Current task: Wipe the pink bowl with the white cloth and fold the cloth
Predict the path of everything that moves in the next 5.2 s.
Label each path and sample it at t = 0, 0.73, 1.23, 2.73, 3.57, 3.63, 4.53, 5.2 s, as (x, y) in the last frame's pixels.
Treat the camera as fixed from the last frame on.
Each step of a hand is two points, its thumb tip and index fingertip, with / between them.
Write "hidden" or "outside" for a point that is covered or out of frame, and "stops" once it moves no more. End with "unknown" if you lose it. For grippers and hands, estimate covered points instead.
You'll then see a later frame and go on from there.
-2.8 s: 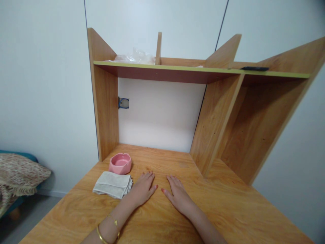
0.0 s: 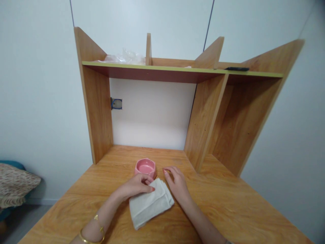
pink faceted bowl: (145, 169) (145, 169) (145, 171) (151, 164) (149, 169) (149, 168) (147, 172) (148, 166)
white cloth: (151, 203) (172, 177) (198, 163) (175, 174) stops
left hand: (155, 192)/(155, 190) (136, 164)/(136, 159) (141, 166)/(140, 165) (154, 174)/(142, 160) (150, 173)/(141, 159) (151, 172)/(140, 158) (147, 173)/(143, 160) (149, 175)/(143, 160)
right hand: (165, 173)/(163, 171) (181, 169)/(180, 167) (177, 152)/(177, 151) (158, 171)/(163, 163) (159, 168)/(164, 158) (160, 167)/(165, 158) (155, 171)/(160, 157) (156, 168)/(165, 157)

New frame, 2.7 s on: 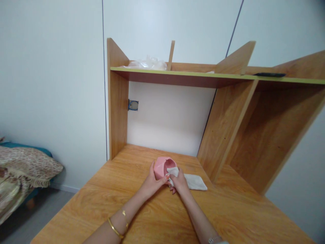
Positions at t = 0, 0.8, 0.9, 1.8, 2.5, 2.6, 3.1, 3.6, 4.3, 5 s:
pink faceted bowl: (164, 167) (163, 172) (163, 171) (161, 174) (162, 169) (162, 172) (164, 170) (163, 168) (163, 169) (163, 174)
left hand: (168, 177)/(154, 162) (163, 177)/(154, 161) (164, 175)/(153, 160) (160, 176)/(156, 162) (162, 178)/(156, 162) (159, 179)/(155, 161) (161, 175)/(152, 158) (162, 177)/(157, 165) (160, 172)/(154, 158) (163, 182)/(158, 164)
right hand: (170, 175)/(175, 168) (171, 172)/(176, 163) (172, 172)/(177, 163) (167, 175)/(173, 162) (169, 172)/(178, 162) (168, 173)/(178, 161) (174, 172)/(181, 162) (169, 172)/(178, 163) (173, 171)/(178, 162) (170, 172)/(177, 160)

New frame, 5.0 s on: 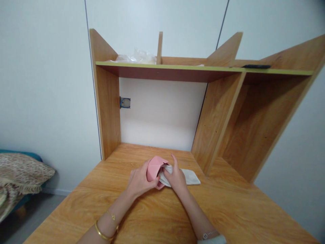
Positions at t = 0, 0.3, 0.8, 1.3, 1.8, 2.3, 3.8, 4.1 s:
pink faceted bowl: (156, 170) (156, 171) (159, 163) (155, 171) (158, 163) (156, 165) (158, 166) (158, 167)
white cloth: (186, 176) (186, 176) (186, 176) (185, 176) (184, 177) (182, 178) (163, 168) (163, 168)
left hand: (157, 178)/(152, 161) (157, 178)/(152, 160) (160, 174)/(151, 157) (153, 175)/(151, 160) (157, 170)/(147, 154) (157, 175)/(150, 156) (150, 163)/(151, 168) (151, 164)/(152, 168)

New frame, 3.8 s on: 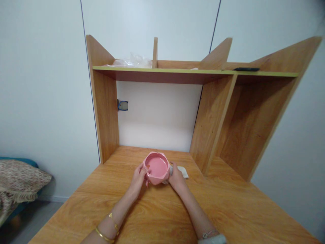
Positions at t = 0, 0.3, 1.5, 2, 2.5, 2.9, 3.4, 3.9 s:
pink faceted bowl: (157, 168) (157, 169) (191, 171) stops
white cloth: (181, 171) (181, 171) (181, 171) (181, 171) (181, 171) (181, 171) (160, 171) (149, 169)
left hand: (149, 166)/(150, 170) (149, 166)/(150, 170) (156, 171)/(160, 171) (157, 172)/(160, 171) (157, 172)/(158, 169) (151, 168)/(149, 161) (151, 174)/(151, 173) (127, 161)/(126, 162)

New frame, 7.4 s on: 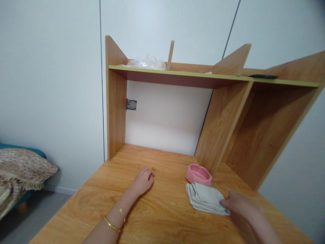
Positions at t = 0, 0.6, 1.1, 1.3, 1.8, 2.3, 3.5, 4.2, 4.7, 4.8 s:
left hand: (150, 178)/(154, 178) (154, 177)/(157, 173) (156, 182)/(154, 173) unknown
right hand: (225, 202)/(228, 204) (165, 186)/(168, 175) (163, 188)/(168, 178) (163, 188)/(168, 178) unknown

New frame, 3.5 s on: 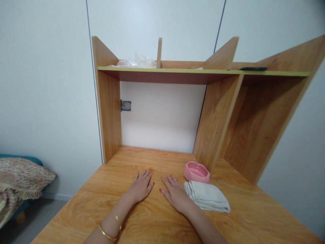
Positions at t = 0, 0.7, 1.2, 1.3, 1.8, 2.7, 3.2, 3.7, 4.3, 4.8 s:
pink faceted bowl: (197, 173) (197, 173) (197, 173) (197, 173) (197, 173) (197, 173) (197, 173) (196, 173) (190, 169) (167, 177)

